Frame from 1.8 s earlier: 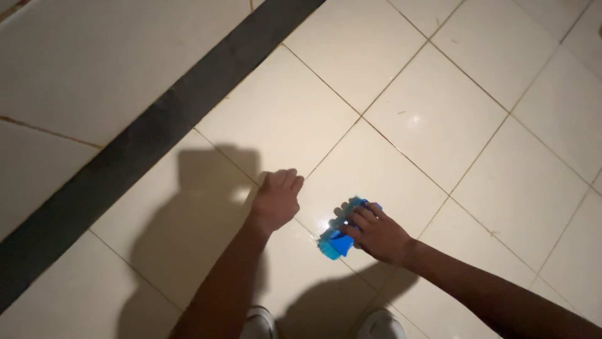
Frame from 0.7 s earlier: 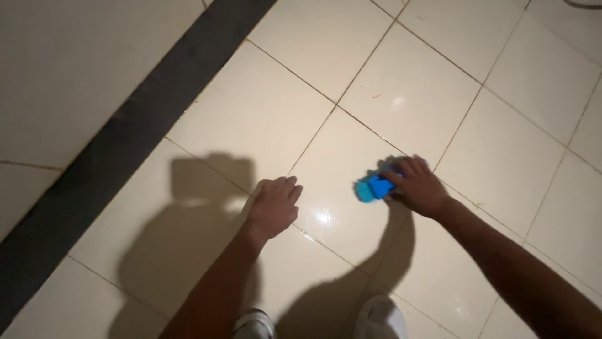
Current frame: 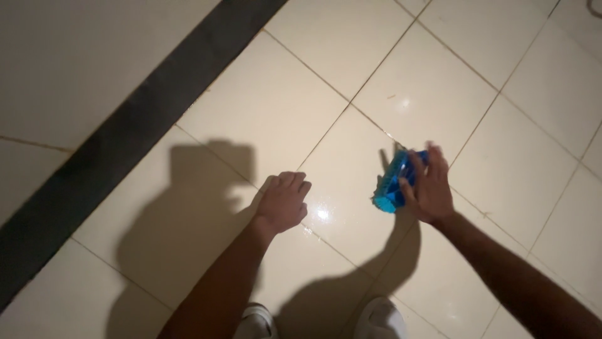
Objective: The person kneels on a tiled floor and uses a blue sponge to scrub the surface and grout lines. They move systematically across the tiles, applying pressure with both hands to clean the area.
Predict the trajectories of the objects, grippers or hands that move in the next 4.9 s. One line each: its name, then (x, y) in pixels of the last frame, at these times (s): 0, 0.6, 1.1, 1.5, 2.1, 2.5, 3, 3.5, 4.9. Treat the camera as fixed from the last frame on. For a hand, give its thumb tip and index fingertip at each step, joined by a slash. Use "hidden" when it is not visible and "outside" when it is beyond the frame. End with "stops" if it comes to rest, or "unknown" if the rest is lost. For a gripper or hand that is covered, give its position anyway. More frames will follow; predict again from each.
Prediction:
blue scrub brush: (399, 180) (345, 182) (363, 191) (373, 179) (388, 186) (407, 164) (366, 184) (334, 195) (343, 158)
left hand: (302, 204)/(304, 186) (301, 206)/(305, 189) (307, 200)/(318, 183) (319, 202)/(330, 182) (321, 203)/(331, 181) (321, 204)/(331, 181) (321, 198)/(327, 173) (304, 187)/(302, 160) (304, 184)/(305, 161)
right hand: (398, 184)/(406, 157) (339, 197)/(338, 153) (367, 203)/(356, 175) (375, 194)/(373, 162) (390, 205)/(387, 172) (399, 184)/(400, 149) (365, 198)/(357, 170) (339, 210)/(324, 183) (354, 176)/(331, 146)

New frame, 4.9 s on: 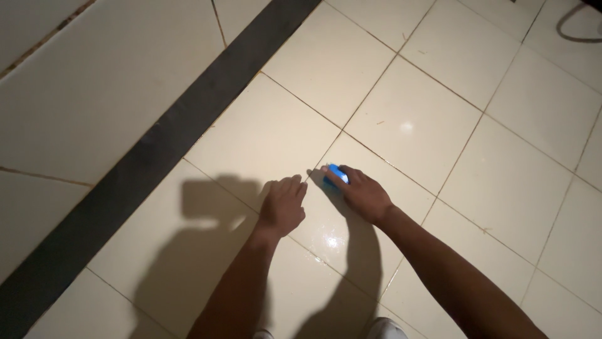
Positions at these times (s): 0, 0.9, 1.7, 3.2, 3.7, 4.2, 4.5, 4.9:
blue scrub brush: (337, 179) (335, 179) (321, 194) (370, 165) (324, 205) (346, 183) (327, 213) (361, 147)
right hand: (349, 196)/(325, 168) (348, 196)/(322, 170) (327, 211)/(310, 184) (371, 182)/(365, 149) (329, 220)/(309, 199) (354, 202)/(343, 170) (337, 229)/(313, 214) (365, 164)/(358, 128)

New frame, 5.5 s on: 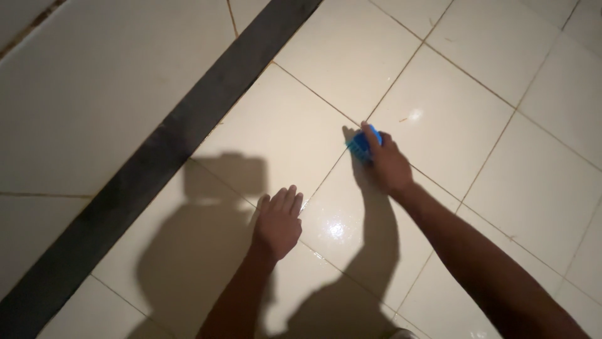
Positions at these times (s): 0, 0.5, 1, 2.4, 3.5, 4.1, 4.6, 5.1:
blue scrub brush: (367, 145) (340, 194) (331, 219) (350, 166) (311, 171) (307, 196) stops
left hand: (298, 222)/(297, 195) (299, 218)/(298, 192) (294, 218)/(298, 197) (285, 222)/(285, 206) (293, 190)/(299, 172) (313, 211)/(309, 179) (294, 229)/(304, 197) (273, 214)/(286, 186)
right hand: (365, 167)/(362, 128) (345, 212)/(327, 185) (339, 242)/(320, 219) (352, 194)/(342, 158) (321, 198)/(318, 148) (321, 196)/(329, 150) (327, 187)/(332, 150) (315, 209)/(322, 172)

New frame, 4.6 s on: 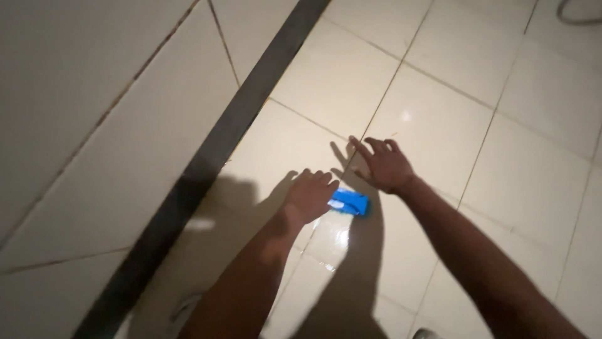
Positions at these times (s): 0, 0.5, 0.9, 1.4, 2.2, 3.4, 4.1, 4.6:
blue scrub brush: (344, 202) (344, 202) (344, 202) (344, 202) (325, 192) (325, 219) (317, 212) (320, 201)
left hand: (329, 209)/(335, 180) (310, 197)/(318, 171) (297, 194)/(308, 167) (317, 181)/(316, 157) (293, 185)/(296, 175) (314, 201)/(318, 199) (298, 202)/(308, 183) (300, 197)/(307, 189)
right hand: (355, 169)/(356, 136) (347, 189)/(349, 156) (346, 192)/(355, 161) (346, 213)/(349, 180) (339, 211)/(337, 177) (335, 219)/(336, 194) (319, 217)/(325, 191) (323, 210)/(326, 187)

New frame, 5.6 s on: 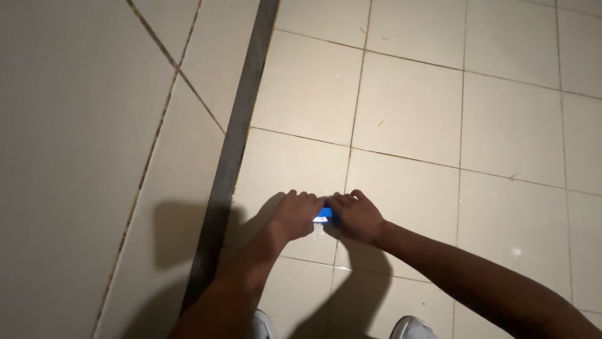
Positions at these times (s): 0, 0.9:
blue scrub brush: (325, 213) (345, 206)
left hand: (308, 217)/(317, 204) (337, 214)/(342, 190)
right hand: (332, 227)/(330, 202) (352, 215)/(346, 194)

